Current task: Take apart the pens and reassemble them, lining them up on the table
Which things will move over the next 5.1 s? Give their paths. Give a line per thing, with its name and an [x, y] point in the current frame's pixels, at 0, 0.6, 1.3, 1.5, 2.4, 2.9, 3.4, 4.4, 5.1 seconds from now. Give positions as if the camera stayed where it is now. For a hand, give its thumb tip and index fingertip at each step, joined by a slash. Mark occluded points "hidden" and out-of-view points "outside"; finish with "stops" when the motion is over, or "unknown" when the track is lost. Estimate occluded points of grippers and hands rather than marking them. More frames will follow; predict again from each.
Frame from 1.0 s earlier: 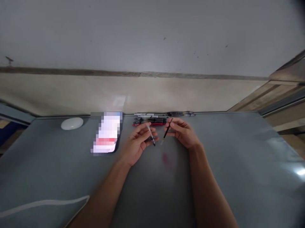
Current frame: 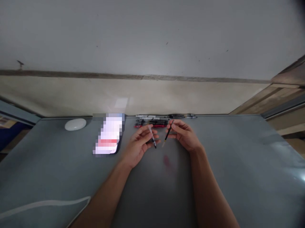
clear pen barrel with black clicker: [152, 137] [153, 138] [151, 137] [151, 136] [149, 136] [149, 134] [150, 137] [152, 142] [154, 143]
black ink refill: [168, 132] [168, 132] [167, 132] [167, 132] [167, 132] [167, 131] [167, 133] [174, 130] [172, 130]
left hand: [152, 134]/[152, 127] [153, 134]/[152, 127] [151, 134]/[150, 126] [151, 133]/[146, 126] [148, 132]/[146, 124] [148, 131]/[146, 124] [149, 132]/[146, 125] [161, 140]/[163, 132] [163, 143]/[167, 136]
right hand: [173, 126]/[171, 123] [173, 126]/[171, 123] [172, 126]/[171, 124] [172, 127]/[172, 125] [171, 127]/[171, 124] [171, 126]/[170, 123] [171, 125]/[169, 122] [183, 124]/[183, 122] [182, 125]/[183, 122]

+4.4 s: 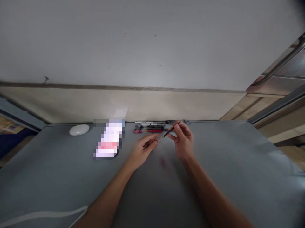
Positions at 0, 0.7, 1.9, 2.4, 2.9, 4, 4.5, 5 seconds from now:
clear pen barrel with black clicker: [150, 144] [151, 145] [151, 143] [150, 141] [150, 142] [148, 142] [150, 142] [145, 140]
black ink refill: [169, 132] [167, 132] [159, 135] [154, 130] [153, 131] [148, 130] [154, 130] [153, 133]
dark pen grip section: hidden hidden hidden [174, 130] [169, 129] [163, 137] [167, 131] [170, 125]
left hand: [158, 142]/[160, 135] [159, 145]/[163, 138] [157, 141]/[160, 138] [152, 137]/[155, 134] [152, 137]/[155, 134] [150, 137]/[150, 128] [155, 137]/[155, 130] [154, 137]/[158, 132]
right hand: [176, 126]/[177, 125] [176, 127]/[177, 125] [166, 133]/[166, 129] [170, 131]/[166, 128] [171, 129]/[166, 129] [165, 136]/[166, 130] [168, 130]/[171, 124] [174, 124]/[177, 121]

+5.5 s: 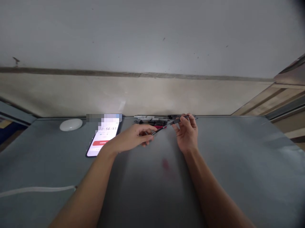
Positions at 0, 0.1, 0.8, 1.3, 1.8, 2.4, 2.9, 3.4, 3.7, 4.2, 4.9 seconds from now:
clear pen barrel with black clicker: [147, 137] [147, 138] [150, 138] [154, 136] [156, 135] [157, 147] [155, 141] [158, 146] [158, 147] [155, 141] [156, 140]
dark pen grip section: [176, 120] [176, 121] [172, 122] [168, 125] [168, 125] [174, 132] [170, 128] [175, 131] [175, 132] [170, 127] [171, 128]
left hand: [154, 137]/[159, 131] [154, 137]/[160, 132] [157, 137]/[162, 131] [160, 135]/[161, 141] [162, 134]/[162, 139] [168, 142]/[168, 153] [164, 138]/[161, 143] [168, 142]/[167, 151] [168, 143]/[166, 149] [163, 137]/[164, 143] [165, 137]/[166, 138]
right hand: [181, 118]/[187, 116] [182, 119]/[187, 116] [178, 120]/[184, 117] [171, 122]/[176, 119] [172, 121]/[176, 120] [181, 126]/[182, 124] [174, 122]/[178, 121] [180, 126]/[182, 123] [180, 125]/[181, 123] [176, 122]/[178, 119] [176, 121]/[180, 120]

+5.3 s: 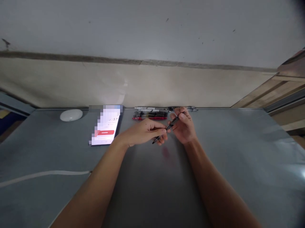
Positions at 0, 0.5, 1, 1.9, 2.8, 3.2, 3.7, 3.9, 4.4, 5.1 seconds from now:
clear pen barrel with black clicker: [160, 136] [159, 130] [161, 135] [159, 132] [163, 135] [160, 123] [161, 126] [161, 123] [163, 131] [163, 134]
left hand: [168, 131]/[167, 141] [166, 127]/[165, 131] [169, 130]/[168, 138] [167, 127]/[166, 135] [170, 130]/[169, 139] [167, 124]/[168, 123] [169, 127]/[168, 132] [167, 124]/[168, 124] [169, 128]/[167, 138] [170, 130]/[168, 139]
right hand: [179, 116]/[181, 112] [176, 111]/[179, 111] [181, 113]/[182, 112] [179, 112]/[182, 110] [185, 112]/[184, 112] [180, 109]/[182, 110] [179, 112]/[182, 111] [180, 109]/[183, 110] [182, 112]/[183, 111] [181, 113]/[183, 112]

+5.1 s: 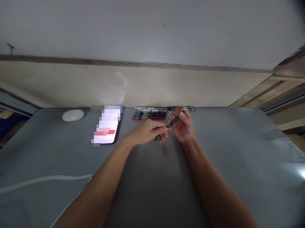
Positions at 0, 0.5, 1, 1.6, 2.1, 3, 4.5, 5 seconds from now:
clear pen barrel with black clicker: [162, 134] [160, 131] [161, 131] [157, 129] [154, 122] [187, 122] [184, 120] [184, 120]
dark pen grip section: [175, 120] [174, 119] [174, 120] [164, 107] [135, 112] [170, 126] [166, 121] [167, 121]
left hand: [168, 129]/[167, 139] [167, 128]/[166, 137] [167, 129]/[167, 135] [163, 125]/[163, 125] [157, 121]/[155, 121] [155, 137]/[158, 125] [159, 139]/[159, 126] [159, 139]/[159, 126]
right hand: [179, 113]/[181, 113] [178, 114]/[179, 112] [178, 114]/[180, 113] [177, 116]/[177, 114] [165, 129]/[163, 125] [197, 118]/[194, 117] [196, 115]/[192, 122] [199, 115]/[193, 120]

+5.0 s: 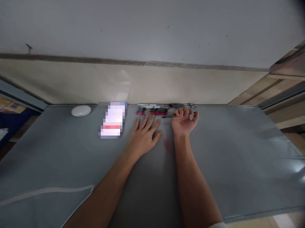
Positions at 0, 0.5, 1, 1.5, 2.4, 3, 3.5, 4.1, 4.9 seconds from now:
clear pen barrel with black clicker: [184, 115] [184, 116] [184, 116] [184, 116] [185, 118] [182, 121] [178, 122] [186, 118] [189, 107]
dark pen grip section: [168, 117] [167, 117] [167, 116] [167, 116] [167, 120] [164, 125] [161, 127] [170, 118] [175, 108]
left hand: [161, 133]/[161, 121] [161, 133]/[161, 121] [161, 133]/[161, 121] [161, 133]/[161, 121] [159, 132]/[159, 121] [160, 129]/[161, 125] [159, 130]/[161, 127] [159, 131]/[158, 120] [159, 131]/[158, 121]
right hand: [198, 111]/[192, 115] [197, 111]/[191, 118] [196, 111]/[190, 118] [194, 111]/[190, 119] [199, 114]/[190, 119] [195, 115]/[184, 122] [171, 131]/[161, 125] [178, 120]/[172, 117] [182, 109]/[177, 108]

